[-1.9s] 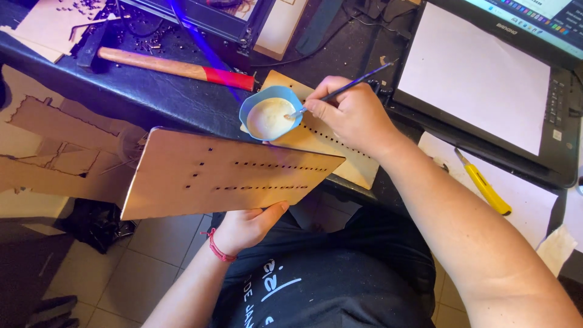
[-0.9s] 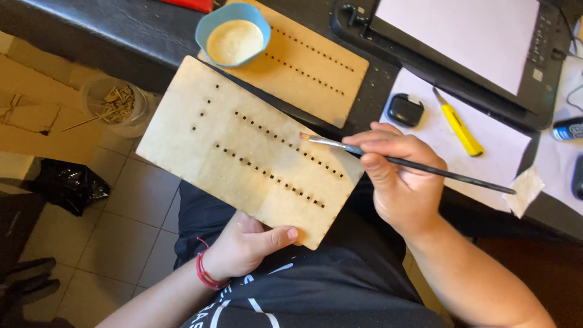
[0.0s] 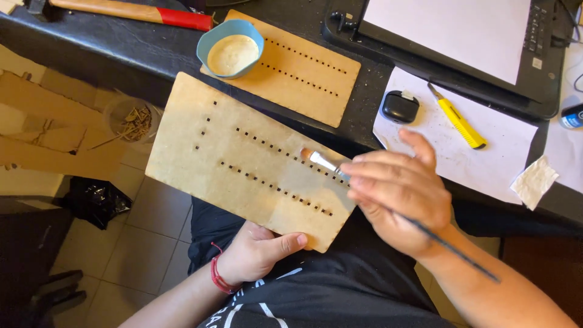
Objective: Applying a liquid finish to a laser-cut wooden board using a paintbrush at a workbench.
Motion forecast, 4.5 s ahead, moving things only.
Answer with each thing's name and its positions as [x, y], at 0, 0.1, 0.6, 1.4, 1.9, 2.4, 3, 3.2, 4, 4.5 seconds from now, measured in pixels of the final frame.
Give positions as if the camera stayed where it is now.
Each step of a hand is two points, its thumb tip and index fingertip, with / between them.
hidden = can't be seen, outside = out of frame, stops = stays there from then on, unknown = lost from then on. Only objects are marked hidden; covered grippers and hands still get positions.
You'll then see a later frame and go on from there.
laser-cut wooden board with rows of holes: [251, 162] [251, 163] [253, 163] [263, 168] [258, 165] [262, 165] [267, 164] [267, 163] [267, 157] [274, 152]
black-handled paintbrush: [394, 211] [390, 211] [393, 225] [383, 189] [397, 231] [385, 257] [387, 271] [392, 270] [372, 276] [369, 254]
left hand: [304, 237]/[314, 212] [304, 238]/[315, 214] [305, 239]/[314, 215] [311, 242]/[320, 229] [310, 241]/[319, 228] [312, 239]/[316, 225] [318, 239]/[325, 223] [317, 243]/[324, 232] [318, 239]/[324, 222] [317, 238]/[326, 233]
right hand: [345, 191]/[351, 187] [341, 190]/[346, 186] [349, 202]/[350, 198] [331, 167]/[335, 161] [349, 207]/[351, 203] [335, 236]/[339, 228] [328, 244]/[341, 238] [348, 231]/[351, 237] [321, 249]/[327, 247] [323, 230]/[326, 228]

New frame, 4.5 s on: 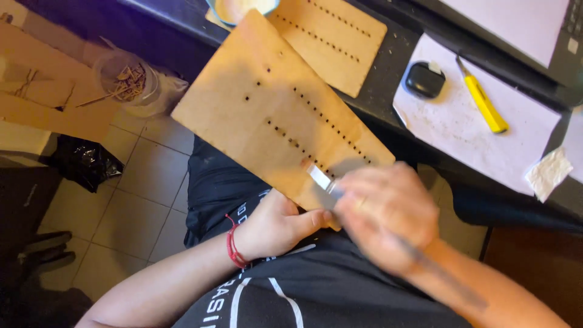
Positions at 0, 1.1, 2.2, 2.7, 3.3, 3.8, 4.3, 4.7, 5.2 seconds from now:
laser-cut wooden board with rows of holes: [288, 118] [289, 112] [275, 106] [278, 99] [144, 73] [177, 41] [172, 37] [218, 14] [210, 44]
black-handled paintbrush: [390, 233] [371, 251] [362, 237] [343, 202] outside outside outside [371, 13] outside
small blue bowl: [242, 6] [242, 6] [242, 6] [242, 6] [242, 6] outside [302, 5] [307, 8] [307, 8]
left hand: [329, 214]/[337, 209] [316, 202]/[332, 183] [325, 202]/[343, 188] [326, 196]/[323, 201] [241, 132]/[237, 115] [243, 103]/[244, 91] [246, 105]/[256, 88] [273, 100]/[280, 109] [272, 131]/[281, 141]
right hand: [340, 205]/[344, 203] [309, 224]/[316, 213] [310, 215]/[310, 204] [296, 179]/[299, 165] outside outside outside [332, 2]/[342, 11] outside

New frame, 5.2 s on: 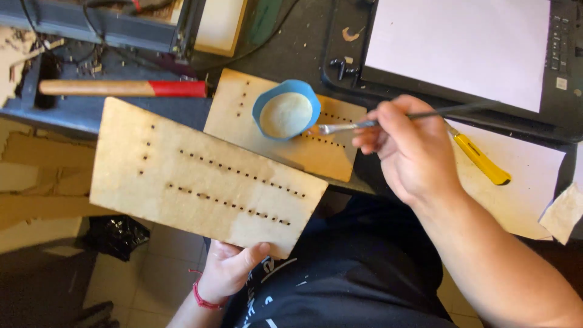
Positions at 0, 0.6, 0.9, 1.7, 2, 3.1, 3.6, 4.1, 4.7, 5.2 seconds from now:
laser-cut wooden board with rows of holes: [202, 179] [243, 228] [252, 239] [259, 232] [263, 223] [189, 207] [224, 221] [280, 230] [289, 226] [290, 227]
black-handled paintbrush: [405, 118] [408, 325] outside outside outside [357, 117] [353, 119] [352, 114] [357, 96] [360, 88]
left hand: [270, 247]/[281, 249] [310, 312]/[308, 277] [323, 325]/[325, 315] [333, 314]/[336, 298] [330, 311]/[332, 315] [283, 229]/[280, 209] [291, 205]/[292, 183] [292, 207]/[272, 158] [292, 209]/[276, 159] [296, 210]/[279, 158]
right hand: [381, 110]/[374, 120] [364, 308]/[366, 288] outside outside outside [321, 113]/[320, 114] [309, 118]/[314, 106] [304, 124]/[307, 114] [308, 107]/[311, 105] [316, 102]/[319, 108]

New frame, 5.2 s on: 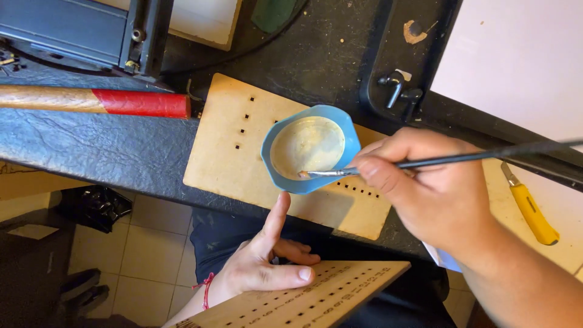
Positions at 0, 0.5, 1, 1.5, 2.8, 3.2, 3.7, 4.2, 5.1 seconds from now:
laser-cut wooden board with rows of holes: [301, 301] [226, 245] outside outside outside outside [274, 327] outside outside
black-handled paintbrush: [433, 161] outside outside outside outside outside outside outside outside
left hand: [308, 278]/[287, 191] outside/[315, 315] outside outside outside outside outside outside outside
right hand: [359, 167]/[361, 169] outside outside outside outside outside outside outside outside

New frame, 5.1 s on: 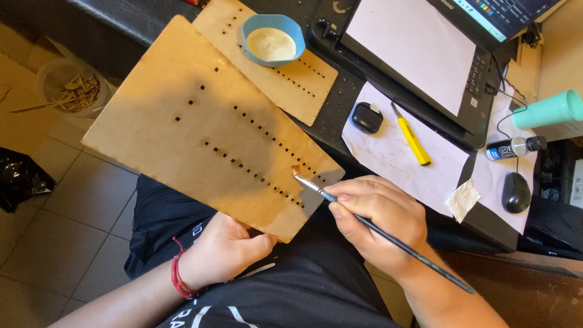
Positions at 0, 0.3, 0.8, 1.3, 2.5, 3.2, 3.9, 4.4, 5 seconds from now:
laser-cut wooden board with rows of holes: [219, 135] [229, 134] [258, 151] [262, 152] [242, 134] [241, 139] [235, 136] [227, 133] [219, 133]
black-handled paintbrush: [375, 228] [414, 211] [429, 206] [435, 200] [320, 276] [348, 262] [346, 265] [377, 223] [354, 237]
left hand: [281, 235]/[296, 224] [281, 241]/[298, 222] [276, 253]/[306, 235] [278, 253]/[307, 233] [275, 236]/[299, 222] [278, 238]/[298, 224] [283, 234]/[291, 224] [275, 235]/[284, 206] [273, 232]/[282, 213]
right hand: [332, 204]/[338, 203] [358, 186]/[366, 191] [361, 190]/[372, 200] [370, 190]/[383, 200] [281, 252]/[292, 257] [311, 237]/[315, 246] [305, 249]/[313, 250] [334, 199]/[341, 199] [315, 212]/[318, 212]

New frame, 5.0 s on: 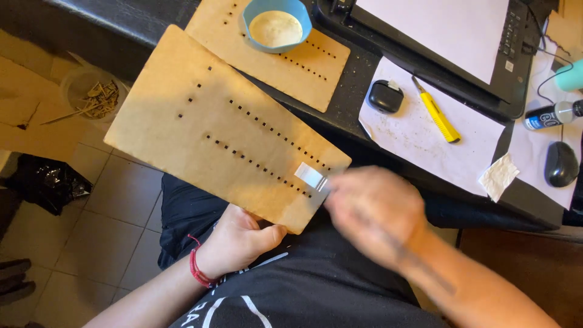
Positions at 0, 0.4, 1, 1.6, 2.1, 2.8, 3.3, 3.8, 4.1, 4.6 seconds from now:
laser-cut wooden board with rows of holes: [229, 130] [223, 131] [231, 132] [230, 127] [183, 116] [167, 93] [251, 147] [268, 133] [267, 138] [177, 78]
black-handled paintbrush: [375, 230] [370, 200] [356, 186] [362, 164] [409, 51] [344, 29] [355, 24] [359, 12] [354, 18] outside
left hand: [292, 226]/[300, 206] [287, 224]/[296, 205] [286, 223]/[298, 198] [284, 217]/[297, 196] [259, 190]/[270, 180] [257, 112]/[248, 50] [267, 129]/[261, 99] [266, 129]/[263, 93] [269, 127]/[266, 100] [267, 107]/[260, 73]
right hand: [332, 205]/[336, 205] [333, 176]/[338, 186] [321, 157]/[324, 165] [318, 138]/[329, 153] [364, 53]/[371, 45] [310, 25]/[312, 14] [311, 27]/[316, 15] [316, 9]/[325, 10] [305, 20]/[315, 13] outside

